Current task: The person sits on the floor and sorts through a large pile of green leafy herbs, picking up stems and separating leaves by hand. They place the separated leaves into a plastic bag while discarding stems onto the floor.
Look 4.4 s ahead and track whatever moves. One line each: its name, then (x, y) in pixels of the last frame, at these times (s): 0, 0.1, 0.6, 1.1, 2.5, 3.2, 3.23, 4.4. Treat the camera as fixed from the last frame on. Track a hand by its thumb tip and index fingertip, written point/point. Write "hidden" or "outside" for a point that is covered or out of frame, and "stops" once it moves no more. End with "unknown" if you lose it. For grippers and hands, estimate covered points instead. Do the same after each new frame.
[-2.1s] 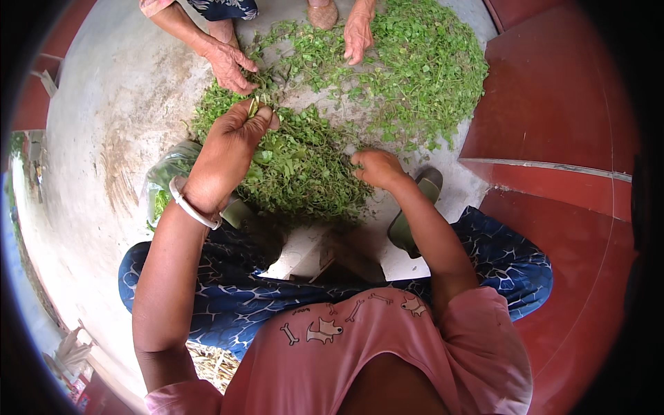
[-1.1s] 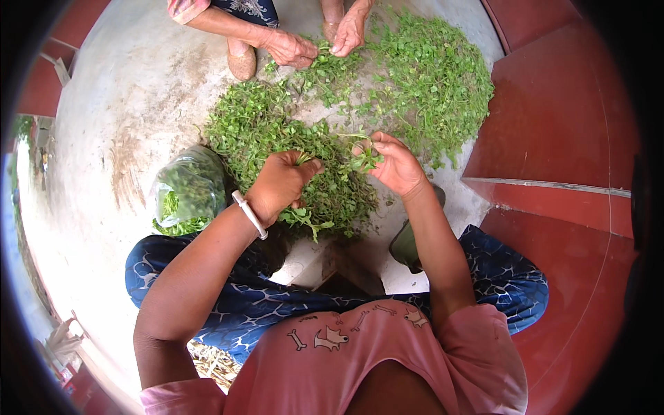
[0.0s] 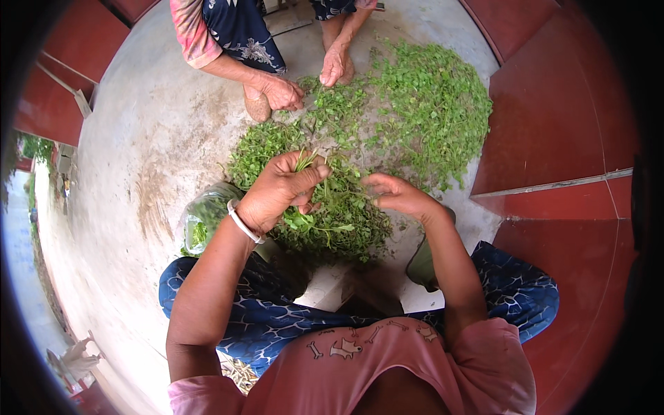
bunch of leafy herb stems: (304, 192) (308, 196) (309, 206) (321, 182) (326, 185) (303, 176) (304, 176) (318, 192)
left hand: (328, 170)/(326, 175) (329, 176)/(327, 181) (331, 191)/(329, 195) (323, 184)/(318, 182) (342, 193)/(339, 193) (301, 165)/(307, 169) (299, 162)/(306, 167) (335, 170)/(331, 181)
right hand: (373, 203)/(363, 182) (367, 200)/(360, 169) (346, 187)/(343, 183) (340, 179)/(336, 180) (340, 153)/(333, 154) (354, 186)/(354, 179) (363, 189)/(368, 177) (440, 145)/(437, 148)

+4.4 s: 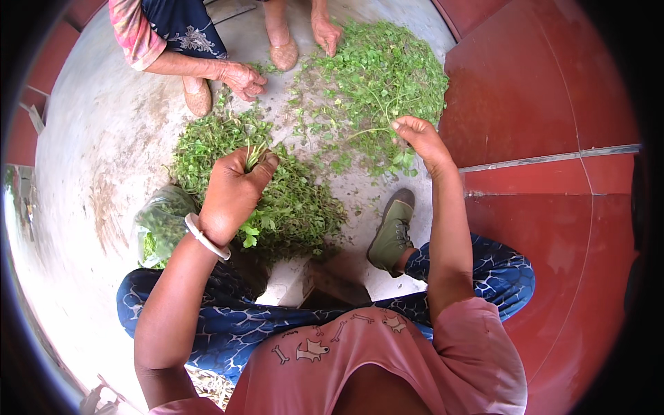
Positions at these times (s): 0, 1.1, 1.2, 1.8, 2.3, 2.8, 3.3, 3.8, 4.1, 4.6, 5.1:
bunch of leafy herb stems: (259, 187) (242, 168) (242, 168) (243, 175) (206, 181) (199, 203) (247, 198) (276, 198) (266, 183) (233, 193) (240, 207)
long-stemmed herb sprig: (365, 135) (307, 172) (308, 172) hidden hidden hidden hidden hidden hidden hidden hidden
left hand: (276, 161)/(273, 173) (246, 124)/(256, 132) (245, 123)/(255, 131) (233, 120)/(246, 134) (186, 118)/(203, 119) (192, 143)/(200, 150) (258, 167)/(264, 177) (286, 175)/(291, 182) (269, 188)/(265, 189) (230, 140)/(237, 149) (255, 163)/(259, 169)
right hand: (394, 125)/(391, 128) (318, 144)/(313, 144) (319, 143)/(312, 142) (314, 159)/(309, 156) (333, 168)/(334, 160) (301, 164)/(300, 160) (307, 148)/(307, 148) (289, 160)/(293, 155) (279, 176)/(283, 172) (318, 190)/(318, 179) (312, 175)/(318, 172)

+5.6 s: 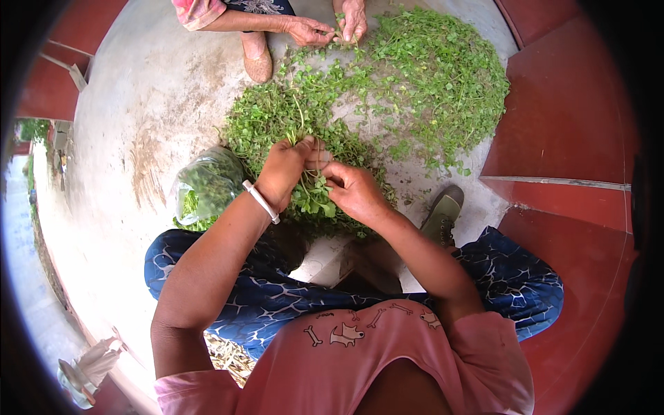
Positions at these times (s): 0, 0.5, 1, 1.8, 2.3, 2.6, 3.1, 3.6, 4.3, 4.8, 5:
bunch of leafy herb stems: (307, 182) (316, 189) (296, 177) (307, 183) (314, 182) (327, 168) (327, 182) (329, 182) (327, 184) (329, 185) (332, 186)
left hand: (311, 140)/(322, 147) (334, 157)/(337, 163) (303, 129)/(308, 142) (320, 148)/(322, 161) (330, 159)/(329, 161) (332, 164)/(330, 157) (337, 178)/(328, 175) (340, 175)/(334, 168) (339, 172)/(331, 169) (336, 179)/(331, 169) (339, 179)/(333, 171)
right hand: (323, 188)/(324, 179) (339, 143)/(330, 148) (337, 153)/(333, 162) (377, 157)/(384, 160) (379, 155)/(378, 155) (340, 183)/(336, 183) (419, 140)/(432, 128) (390, 175)/(390, 165) (397, 172)/(401, 171) (390, 173)/(397, 168) (432, 159)/(444, 159)

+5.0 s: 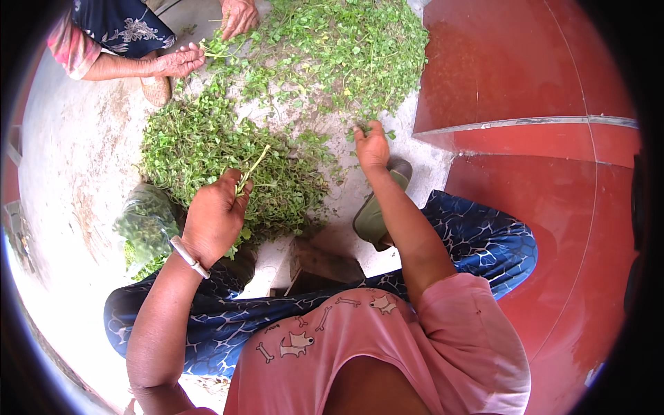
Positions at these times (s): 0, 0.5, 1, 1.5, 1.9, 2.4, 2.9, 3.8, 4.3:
bunch of leafy herb stems: (242, 197) (247, 195) (245, 199) (244, 197) (236, 201) (238, 196) (229, 188) (245, 200) (228, 196)
thin herb sprig: hidden hidden hidden hidden (317, 144) (264, 159) stops
left hand: (246, 189)/(239, 182) (251, 186)/(244, 179) (249, 188)/(242, 181) (256, 180)/(244, 174) (250, 164)/(248, 166) (247, 147)/(252, 155) (232, 136)/(241, 139) (251, 166)/(258, 173) (213, 149)/(226, 157)
right hand: (356, 130)/(369, 126) (334, 153)/(342, 156) (343, 141)/(352, 148) (343, 135)/(344, 138) (319, 130)/(323, 133) (264, 164)/(272, 163) (269, 167)/(272, 155) (253, 136)/(254, 139) (276, 125)/(270, 127)

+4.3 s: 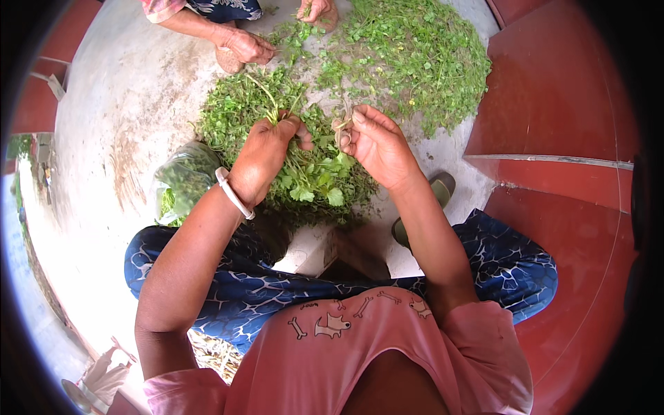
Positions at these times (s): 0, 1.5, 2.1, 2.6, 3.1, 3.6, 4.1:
bunch of leafy herb stems: (299, 166) (274, 170) (285, 184) (271, 162) (283, 165) (295, 178) (296, 169)
small leafy herb sprig: hidden hidden hidden hidden (375, 144) (348, 136) (324, 145)
left hand: (296, 120)/(305, 130) (298, 119)/(303, 127) (319, 156)/(318, 160) (290, 122)/(290, 135) (294, 115)/(293, 126) (310, 136)/(315, 143) (306, 115)/(306, 128)
right hand: (360, 114)/(354, 114) (313, 190)/(313, 179) (336, 140)/(332, 144) (332, 172)/(338, 169) (374, 154)/(380, 158) (351, 130)/(352, 137) (322, 151)/(330, 158)

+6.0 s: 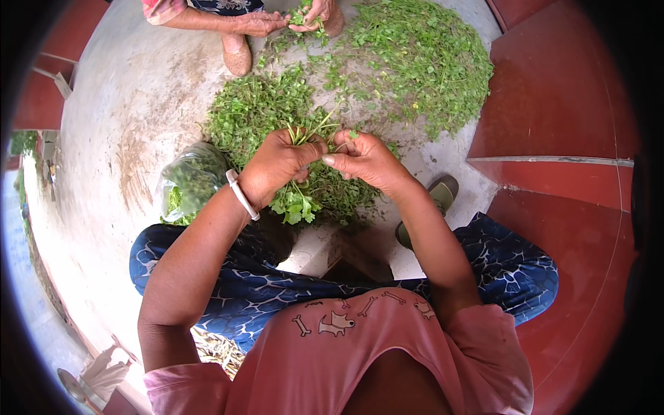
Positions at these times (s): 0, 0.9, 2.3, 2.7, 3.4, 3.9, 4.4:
bunch of leafy herb stems: (297, 178) (283, 160) (290, 173) (291, 171) (288, 168) (300, 181) (284, 159)
left hand: (323, 147)/(326, 150) (308, 119)/(306, 114) (314, 125)/(313, 138) (316, 144)/(315, 139) (301, 132)/(305, 139) (313, 161)/(310, 163) (290, 132)/(288, 134)
right hand: (329, 157)/(328, 152) (365, 147)/(367, 136) (322, 152)/(324, 145) (330, 151)/(329, 140) (357, 156)/(362, 149) (323, 151)/(321, 153) (322, 160)/(324, 166)

